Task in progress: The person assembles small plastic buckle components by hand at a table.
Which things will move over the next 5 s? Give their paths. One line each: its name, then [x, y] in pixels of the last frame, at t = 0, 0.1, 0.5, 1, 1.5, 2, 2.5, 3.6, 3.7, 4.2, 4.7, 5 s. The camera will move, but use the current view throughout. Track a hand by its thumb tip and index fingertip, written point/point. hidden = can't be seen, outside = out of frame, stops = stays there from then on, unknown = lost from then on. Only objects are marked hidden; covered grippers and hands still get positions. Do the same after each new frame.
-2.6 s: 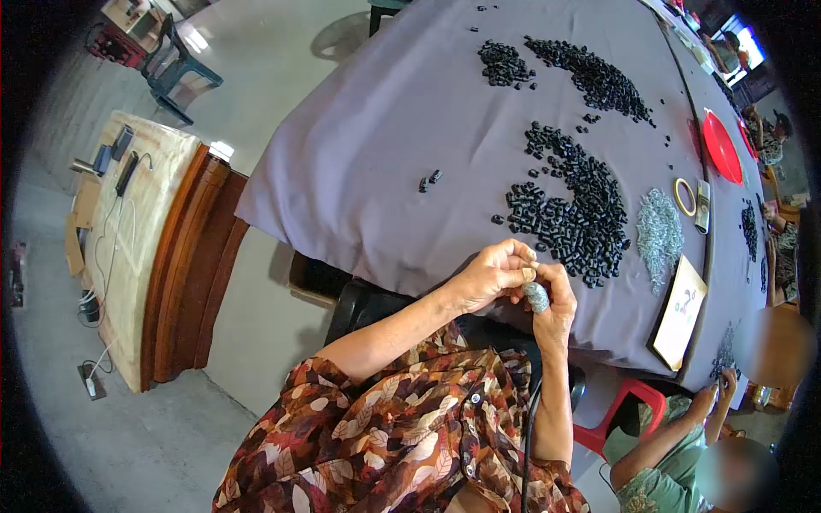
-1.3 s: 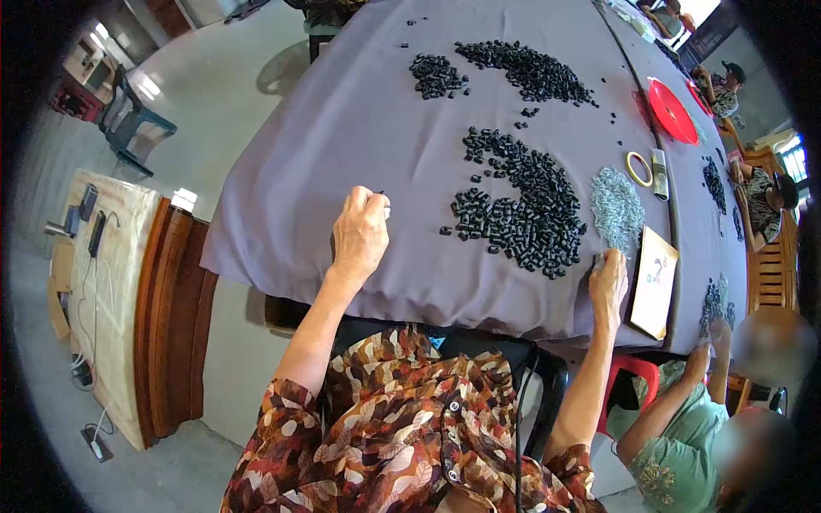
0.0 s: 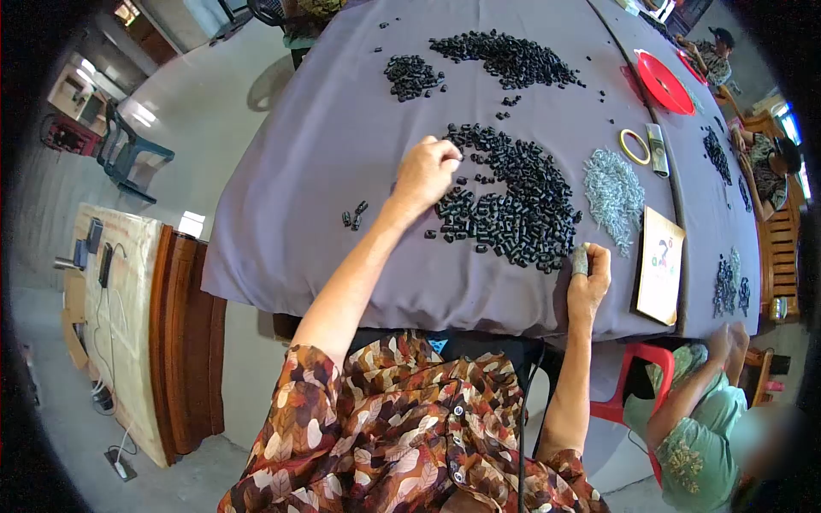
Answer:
black plastic buckle housing: hidden hidden [472, 177] [461, 190] [452, 255] [454, 258] [453, 262] [458, 267] [459, 268] [456, 265] [462, 271] [463, 269]
small black plastic buckle plunger: hidden hidden hidden hidden hidden hidden hidden hidden hidden [484, 168] [468, 270] [468, 271]
small metal spring: [584, 245] [584, 245] [583, 246] [579, 246] [472, 273] [459, 263] hidden hidden hidden hidden hidden hidden
left hand: [456, 162]/[456, 159] [445, 171]/[447, 167] [460, 179]/[471, 177] [457, 193]/[455, 186] [446, 258]/[450, 249] [448, 260]/[450, 253] [454, 271]/[453, 253] [454, 275]/[458, 262] stops
right hand: [583, 256]/[586, 248] [582, 255]/[585, 249] [579, 255]/[584, 249] [576, 253]/[581, 248] [472, 285]/[476, 277] [463, 281]/[468, 265] [471, 282]/[475, 270] [495, 192]/[492, 183] [495, 185]/[490, 175] [490, 182]/[490, 177] [482, 283]/[474, 269] [475, 279]/[471, 273]

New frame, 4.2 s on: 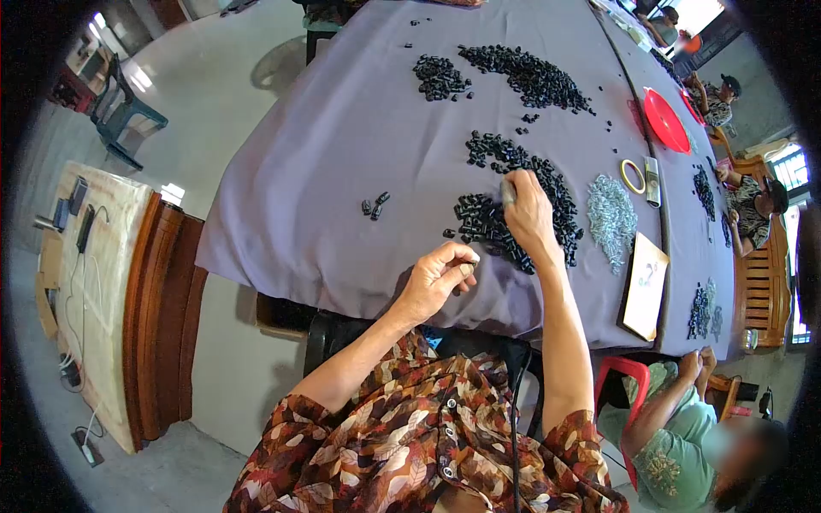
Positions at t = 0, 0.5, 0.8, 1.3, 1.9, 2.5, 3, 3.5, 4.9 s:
small black plastic buckle plunger: [505, 177] [482, 270] [482, 271] [480, 271] hidden hidden hidden hidden hidden
right hand: [510, 191]/[510, 186] [494, 284]/[487, 270] [489, 279]/[485, 273] [484, 276]/[481, 277] [479, 281]/[477, 281] [482, 274]/[479, 274] [482, 273]/[480, 278] [478, 278]/[482, 286] [473, 281]/[486, 287]

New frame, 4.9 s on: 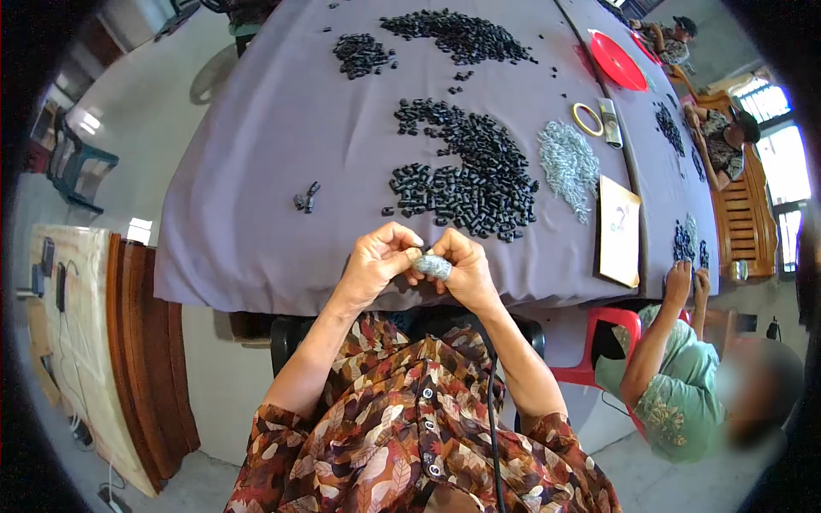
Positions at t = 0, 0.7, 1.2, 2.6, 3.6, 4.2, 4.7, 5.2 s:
black plastic buckle housing: [422, 250] [421, 250] [421, 251] [419, 254] hidden hidden hidden [312, 196]
left hand: [417, 251]/[418, 245] [418, 249]/[417, 245] [415, 250]/[420, 245] [417, 251]/[418, 239] [323, 191]/[326, 186] [321, 198]/[332, 186] [322, 199]/[327, 185] [392, 143]/[395, 132]
right hand: [419, 258]/[436, 261] [414, 260]/[432, 260] [417, 260]/[434, 262] [413, 267]/[416, 248] [457, 257]/[460, 241] [557, 198]/[562, 196] [561, 203]/[565, 197] [549, 216]/[551, 210]

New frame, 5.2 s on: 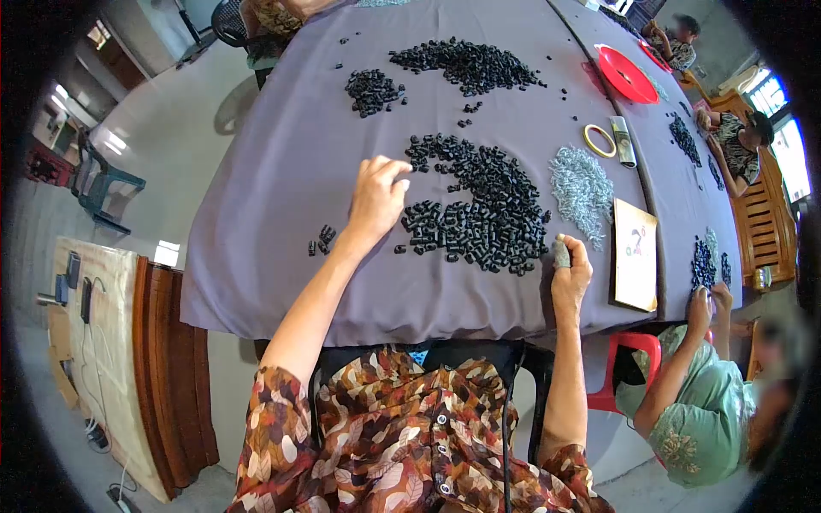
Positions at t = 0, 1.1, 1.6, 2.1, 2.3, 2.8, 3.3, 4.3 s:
black plastic buckle housing: hidden [456, 264] [444, 272] [457, 283] [452, 279] [453, 281] [453, 288] [427, 269]
small metal spring: [558, 239] [565, 239] [497, 273] [459, 288] [456, 286] hidden hidden hidden
left hand: [404, 183]/[406, 171] [452, 265]/[455, 258] [439, 275]/[444, 268] [453, 288]/[465, 277] [449, 285]/[456, 270] [451, 283]/[457, 275] [448, 292]/[453, 265] [426, 272]/[426, 264]
right hand: [560, 246]/[562, 240] [564, 248]/[565, 239] [499, 282]/[503, 275] [462, 299]/[464, 291] [459, 297]/[460, 291] [503, 292]/[507, 281] [472, 302]/[468, 286] [456, 273]/[453, 251]

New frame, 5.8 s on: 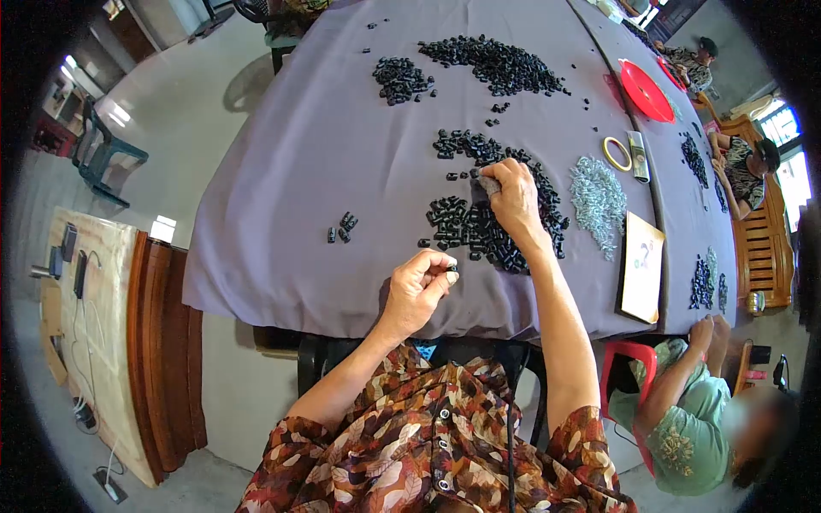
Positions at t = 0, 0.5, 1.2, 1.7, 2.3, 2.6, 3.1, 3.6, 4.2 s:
right hand: [493, 182]/[486, 171] [477, 176]/[465, 169] [486, 185]/[473, 165] [496, 187]/[486, 171] [492, 179]/[482, 165] [516, 153]/[510, 129] [476, 170]/[468, 165] [470, 176]/[466, 171] [470, 180]/[466, 175]

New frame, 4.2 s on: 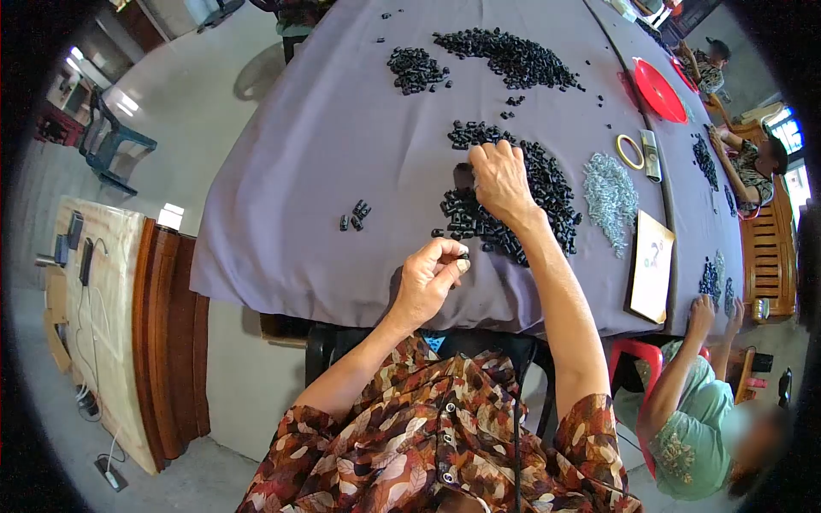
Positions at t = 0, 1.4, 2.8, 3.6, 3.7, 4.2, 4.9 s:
black plastic buckle housing: [463, 256] [483, 271] [483, 285] [479, 273] [480, 271] [440, 249] [373, 208]
small black plastic buckle plunger: [472, 156] [488, 269] hidden hidden hidden hidden hidden
left hand: [465, 263]/[464, 255] [478, 271]/[483, 267] [480, 283]/[484, 284] [479, 275]/[475, 265] [482, 273]/[481, 265] [438, 254]/[438, 250] [374, 210]/[374, 205]
right hand: [484, 171]/[480, 166] [490, 273]/[490, 265] [484, 288]/[495, 285] [474, 288]/[474, 275] [475, 287]/[476, 276] [469, 290]/[480, 254] [474, 284]/[474, 268]

